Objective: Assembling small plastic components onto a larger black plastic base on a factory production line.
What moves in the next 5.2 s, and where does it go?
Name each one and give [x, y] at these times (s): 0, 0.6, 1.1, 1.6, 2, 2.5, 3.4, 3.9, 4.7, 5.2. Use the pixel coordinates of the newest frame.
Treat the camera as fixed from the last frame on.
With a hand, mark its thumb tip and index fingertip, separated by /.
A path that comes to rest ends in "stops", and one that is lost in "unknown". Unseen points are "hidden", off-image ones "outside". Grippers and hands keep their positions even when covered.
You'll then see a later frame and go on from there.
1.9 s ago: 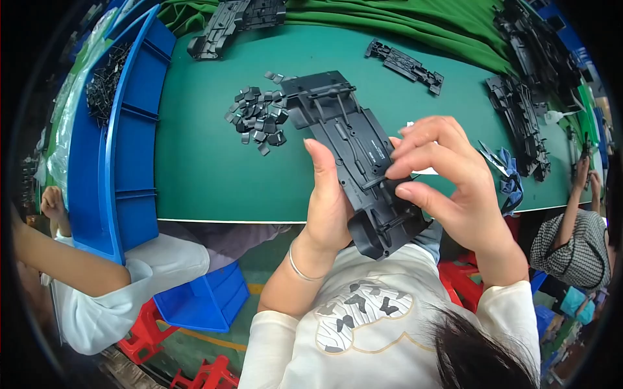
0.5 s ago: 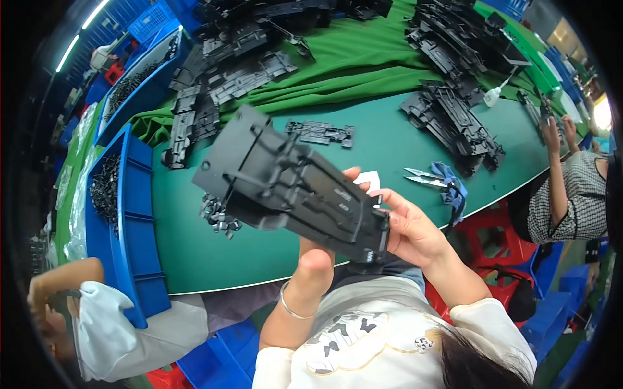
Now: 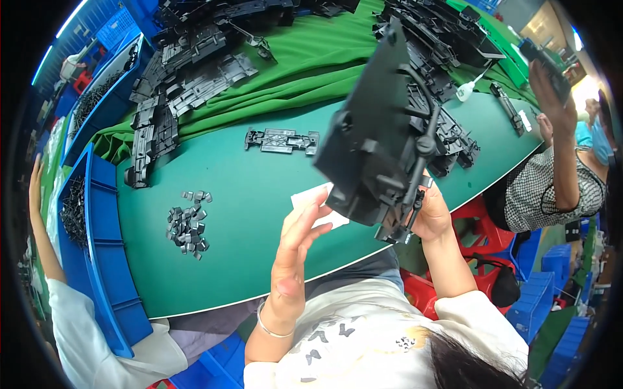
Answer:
large black plastic car chassis: [382, 146] [418, 103] [426, 109] stops
large black plastic car chassis: [211, 84] [211, 84] [211, 84] [201, 89] [191, 89] [188, 279] [222, 293] [206, 261] [261, 313] [301, 315]
small black plastic tab: hidden hidden hidden hidden hidden hidden [216, 193] [271, 243] [308, 223] [331, 212]
left hand: [279, 296]/[308, 203] [303, 273]/[315, 231] [283, 264]/[289, 250] [240, 272]/[244, 262] [241, 275]/[246, 264] [218, 278]/[211, 254] [226, 274]/[223, 253] [235, 259]/[239, 250] [298, 328]/[253, 311] [294, 351]/[302, 334]
right hand: [427, 191]/[401, 162] [478, 139]/[465, 127] [422, 127]/[423, 113] [229, 88]/[233, 61] [248, 68]/[250, 65] [218, 194]/[217, 183] [224, 192]/[221, 186] [267, 235]/[263, 230] [321, 226]/[314, 221] [341, 210]/[335, 205]

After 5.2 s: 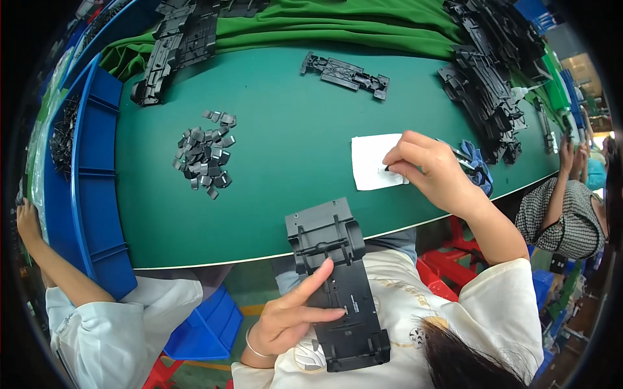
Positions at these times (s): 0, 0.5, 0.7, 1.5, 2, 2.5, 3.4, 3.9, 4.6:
large black plastic car chassis: [338, 286] [315, 257] [330, 272] [282, 190] [274, 175] [270, 169] [280, 175] [278, 177] [273, 175]
small black plastic tab: [387, 168] [384, 167] [383, 168] [360, 211] [375, 202] [389, 218] [406, 205] [410, 181] [390, 169]
left hand: [321, 330]/[336, 310] [322, 300]/[252, 238] [328, 305]/[253, 234] [282, 203]/[206, 171] [291, 197]/[215, 173] [303, 227]/[258, 183] [330, 245]/[276, 203] [328, 232]/[285, 203] [325, 233]/[279, 203]
right hand: [398, 169]/[396, 162] [399, 170]/[396, 164] [400, 172]/[396, 167] [369, 217]/[368, 209] [380, 204]/[389, 194] [384, 223]/[394, 225] [405, 211]/[415, 201] [415, 183]/[419, 178] [404, 175]/[403, 169]

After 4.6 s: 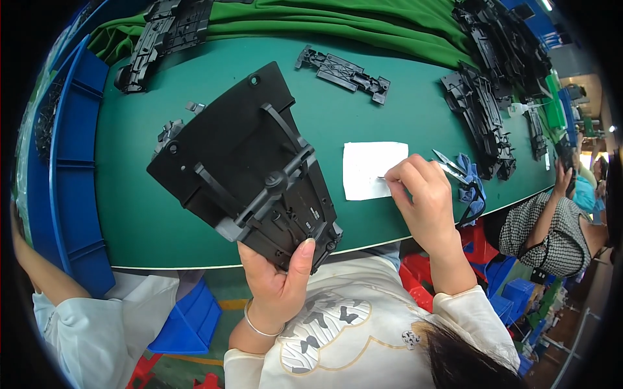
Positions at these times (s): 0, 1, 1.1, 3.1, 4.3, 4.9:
large black plastic car chassis: [258, 180] [258, 178] [258, 178] [271, 178] [216, 221] [260, 186]
small black plastic tab: [383, 178] [347, 225] [347, 225] [343, 222] [289, 244] [342, 233]
small black plastic tab: hidden hidden hidden hidden [242, 137] [377, 172]
left hand: [310, 245]/[262, 212] [314, 248]/[272, 225] [315, 250]/[268, 224] [326, 248]/[296, 238] [238, 262]/[202, 215] [295, 235]/[248, 181]
right hand: [397, 185]/[397, 180] [360, 245]/[355, 228] [359, 246]/[354, 228] [356, 240]/[352, 222] [260, 136]/[258, 127] [394, 177]/[390, 170]

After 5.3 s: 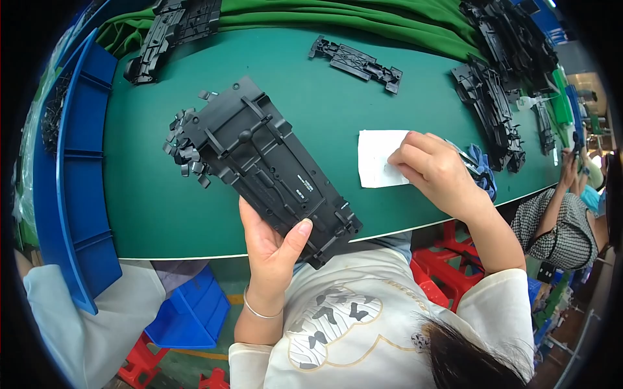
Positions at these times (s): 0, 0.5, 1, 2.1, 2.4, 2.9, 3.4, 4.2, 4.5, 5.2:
large black plastic car chassis: [274, 173] [276, 173] [282, 176] [276, 166] [270, 164] [274, 160] stops
small black plastic tab: [355, 221] [357, 222] [359, 230] [344, 197] [341, 196] [345, 193] [348, 189] [345, 191] stops
small black plastic tab: [390, 163] [387, 161] [421, 176] [339, 240] [328, 244] [344, 243] stops
left hand: [308, 223]/[258, 169] [309, 223]/[258, 170] [308, 223]/[259, 169] [279, 215]/[261, 165] [287, 236]/[268, 174] [295, 235]/[278, 174] [300, 231]/[284, 174] [313, 244]/[295, 182] [313, 240]/[302, 186] [326, 263]/[293, 192]
right hand: [407, 169]/[402, 162] [409, 167]/[399, 160] [427, 173]/[427, 166] [349, 252]/[344, 242] [339, 258]/[331, 248] [348, 247]/[352, 249] [344, 257]/[350, 240] [337, 256]/[344, 247] stops

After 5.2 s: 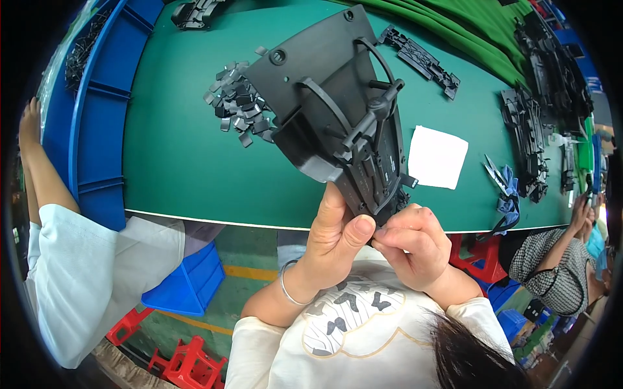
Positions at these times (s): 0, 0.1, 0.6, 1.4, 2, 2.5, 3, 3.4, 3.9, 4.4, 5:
large black plastic car chassis: [343, 128] [336, 131] [339, 129] [335, 128] [334, 131] [323, 184] [314, 189] [442, 130] [547, 135] stops
small black plastic tab: [379, 231] [381, 236] [383, 231] [379, 230] [375, 234] [380, 247] hidden hidden hidden hidden hidden
left hand: [373, 248]/[357, 167] [370, 247]/[351, 166] [377, 257]/[355, 174] [375, 254]/[352, 179] [368, 235]/[365, 202] [368, 260]/[362, 216] [349, 267]/[334, 220] [392, 284]/[374, 172] [374, 247]/[368, 182] [362, 216]/[367, 186] [365, 214]/[377, 194]
right hand: [372, 243]/[384, 234] [377, 246]/[395, 232] [381, 241]/[385, 235] [381, 240]/[382, 235] [377, 239]/[377, 231] [401, 231]/[437, 199] [366, 251]/[421, 185] [455, 217]/[501, 184] [537, 176]/[558, 165] [432, 83]/[440, 64] outside

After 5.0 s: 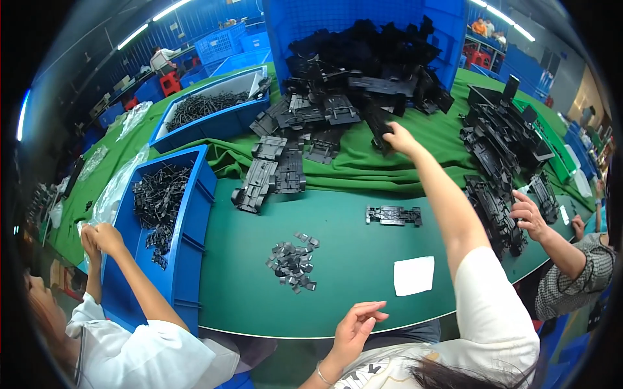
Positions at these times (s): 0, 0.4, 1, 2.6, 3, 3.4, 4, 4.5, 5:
large black plastic car chassis: [378, 124] [391, 166] [291, 305] [330, 258] [299, 285] [309, 282] [329, 279] [320, 280] [323, 279]
small black plastic tab: hidden hidden [307, 235] hidden hidden hidden [436, 291] [432, 287] [430, 276]
left hand: [370, 321]/[374, 308] [368, 309]/[368, 290] [303, 313]/[302, 291] [300, 303]/[320, 282] [319, 308]/[314, 280] [322, 307]/[322, 281] [338, 306]/[341, 275] [333, 305]/[336, 278] [336, 314]/[336, 285]
right hand: [377, 138]/[377, 131] [416, 193]/[409, 172] [313, 238]/[308, 227] [388, 255]/[384, 257] [395, 302]/[394, 298] [413, 280]/[406, 276] [437, 295]/[438, 286] [433, 291]/[436, 284] [432, 278]/[429, 271]

